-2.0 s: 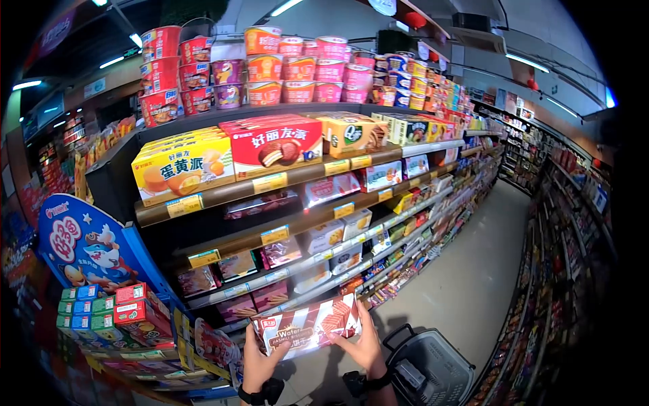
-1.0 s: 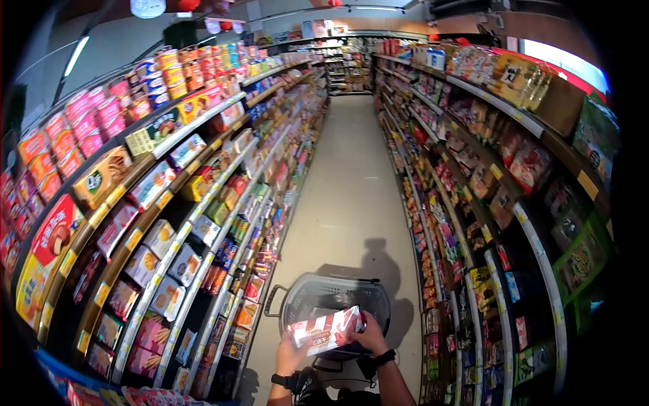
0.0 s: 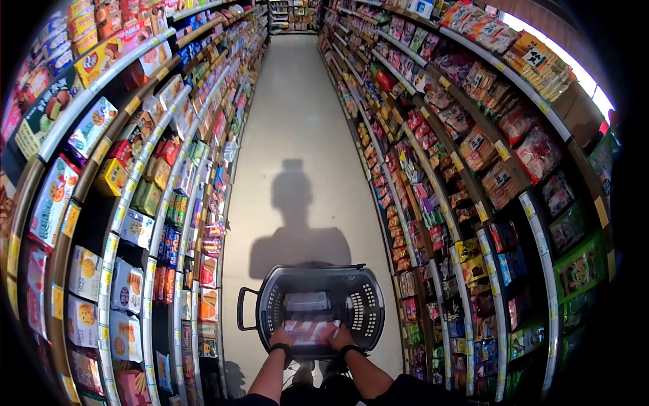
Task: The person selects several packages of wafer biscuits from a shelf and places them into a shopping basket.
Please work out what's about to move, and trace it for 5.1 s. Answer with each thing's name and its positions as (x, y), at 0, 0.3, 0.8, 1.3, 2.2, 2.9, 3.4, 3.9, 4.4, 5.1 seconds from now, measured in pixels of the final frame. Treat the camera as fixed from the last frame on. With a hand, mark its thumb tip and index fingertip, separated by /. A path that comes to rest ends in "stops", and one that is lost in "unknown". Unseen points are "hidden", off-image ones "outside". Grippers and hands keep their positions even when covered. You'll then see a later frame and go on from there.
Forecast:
left hand: (298, 333)/(285, 331) (296, 333)/(283, 326) (297, 337)/(289, 331) (293, 350)/(287, 346) outside/(309, 400) outside outside unknown
right hand: (326, 332)/(342, 323) (320, 336)/(333, 329) (319, 337)/(325, 332) (342, 337)/(342, 338) (366, 362)/(363, 362) (258, 371)/(258, 372) (165, 403)/(164, 400) unknown

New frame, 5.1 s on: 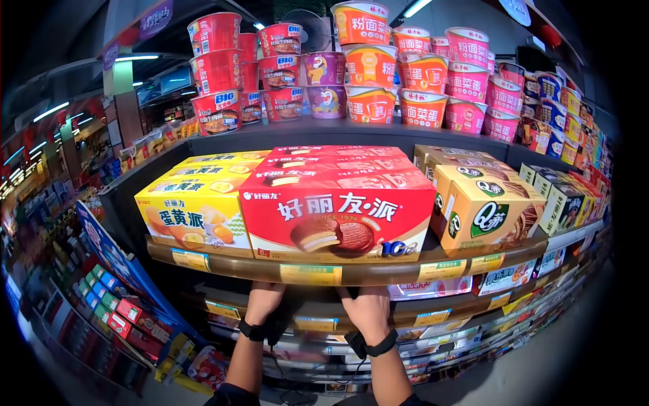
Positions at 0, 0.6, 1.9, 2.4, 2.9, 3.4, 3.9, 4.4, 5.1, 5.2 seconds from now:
brown and white wafer package: hidden hidden hidden hidden hidden (302, 295) (331, 332) (353, 358) outside outside
left hand: (287, 276)/(284, 264) (286, 278)/(282, 269) (260, 271)/(243, 257) (258, 269)/(246, 258) (250, 269)/(238, 258) (267, 312)/(249, 301) (289, 347)/(266, 321) (304, 367)/(291, 332) outside/(277, 393) outside/(289, 403)
right hand: (339, 285)/(354, 271) (336, 286)/(352, 272) (345, 285)/(365, 267) (338, 289)/(358, 264) (348, 289)/(368, 269) (365, 288)/(384, 270) (369, 341)/(403, 309) (388, 375)/(425, 347) outside outside

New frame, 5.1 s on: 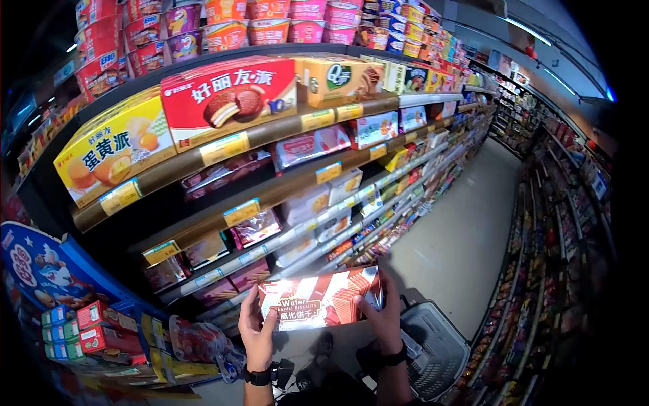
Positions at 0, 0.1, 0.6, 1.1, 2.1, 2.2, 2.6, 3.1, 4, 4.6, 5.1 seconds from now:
brown and white wafer package: (320, 299) (334, 304) (424, 307) (470, 331) (403, 371) (404, 371) (404, 361) (404, 361) hidden hidden hidden
left hand: (276, 310)/(256, 287) (291, 313)/(272, 288) (405, 311)/(398, 283) (470, 320)/(472, 304) (408, 366)/(406, 360) (411, 365)/(410, 360) (380, 370)/(377, 364) (333, 390)/(327, 390) (338, 357)/(337, 354) (263, 256)/(265, 253) (173, 191)/(161, 192)
right hand: (357, 299)/(378, 271) (373, 306)/(395, 278) (463, 316)/(477, 301) (492, 342)/(500, 340) (421, 377)/(420, 380) (421, 378)/(421, 381) (419, 376)/(419, 379) (420, 371)/(423, 372) (370, 324)/(365, 320) (308, 233)/(308, 224) (245, 157)/(247, 146)

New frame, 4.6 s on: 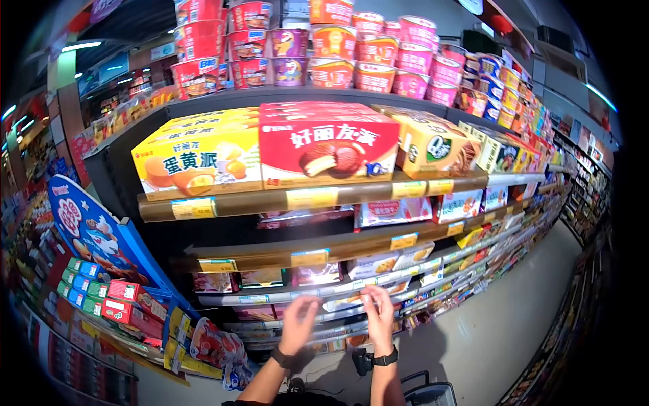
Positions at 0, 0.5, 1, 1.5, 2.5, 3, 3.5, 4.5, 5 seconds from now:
brown and white wafer package: (304, 216) (304, 216) hidden hidden (293, 229) (296, 230) (306, 271) (428, 349) outside
left hand: (315, 304)/(318, 302) (249, 217)/(236, 212) (264, 220)/(249, 212) (253, 217)/(240, 213) (261, 225)/(249, 220) (260, 226)/(242, 216) (278, 274)/(249, 241) (408, 347)/(403, 310) outside/(442, 399)
right hand: (365, 297)/(368, 288) (328, 206)/(334, 195) (328, 208)/(334, 196) (336, 206)/(342, 195) (319, 217)/(330, 198) (311, 225)/(329, 207) (332, 279)/(356, 249) (447, 367)/(470, 355) outside

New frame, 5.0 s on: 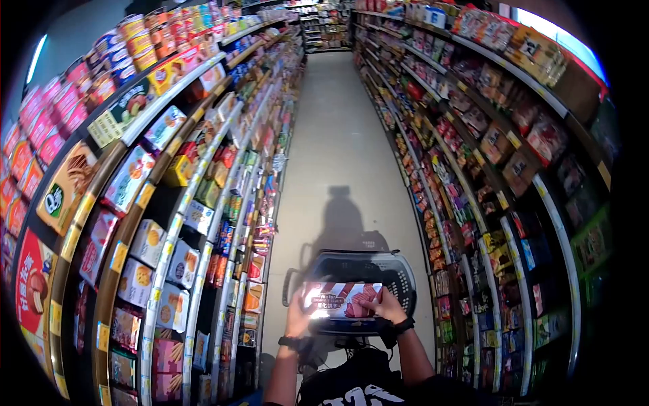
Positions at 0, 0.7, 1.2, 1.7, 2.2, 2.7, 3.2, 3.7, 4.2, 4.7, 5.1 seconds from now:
brown and white wafer package: (343, 299) (357, 321) (358, 321) (352, 316) hidden hidden hidden hidden hidden hidden hidden
brown and white wafer package: hidden hidden hidden (81, 313) (81, 313) (81, 313) (81, 313) (81, 313) (86, 325) (90, 329) (83, 331)
left hand: (316, 305)/(303, 285) (341, 323)/(331, 312) (346, 328)/(342, 319) (333, 348)/(324, 341) (275, 350)/(264, 346) (183, 359)/(174, 357) (73, 373)/(70, 366) (67, 347)/(70, 351) (70, 349)/(70, 350) (75, 352)/(70, 352) (72, 356)/(68, 355)
right hand: (361, 303)/(374, 291) (371, 320)/(381, 316) (377, 315)/(382, 316) (372, 323)/(377, 316) (329, 323)/(340, 311) (230, 327)/(231, 316) (89, 330)/(83, 317) (76, 315)/(70, 291) (78, 314)/(70, 291) (80, 310)/(76, 290) (72, 320)/(68, 304)

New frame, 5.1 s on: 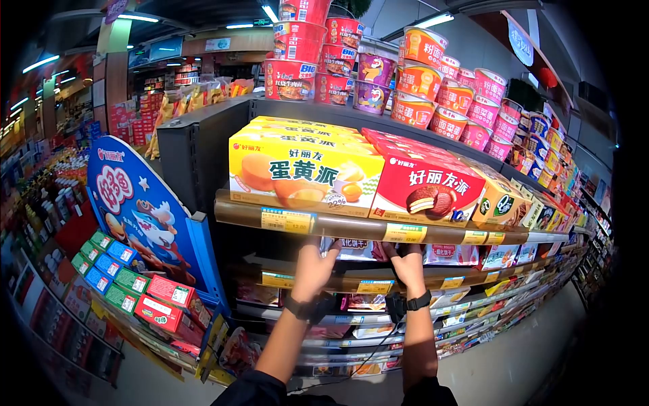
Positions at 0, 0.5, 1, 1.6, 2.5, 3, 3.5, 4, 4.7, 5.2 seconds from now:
brown and white wafer package: (360, 249) (361, 281) (375, 309) (394, 330) outside hidden hidden outside outside outside
left hand: (341, 246)/(329, 230) (338, 291)/(315, 259) (348, 312)/(333, 280) (372, 333)/(361, 303) outside/(498, 401) unknown
right hand: (385, 244)/(395, 232) (398, 285)/(420, 263) (414, 317)/(434, 294) (433, 342)/(450, 320) unknown

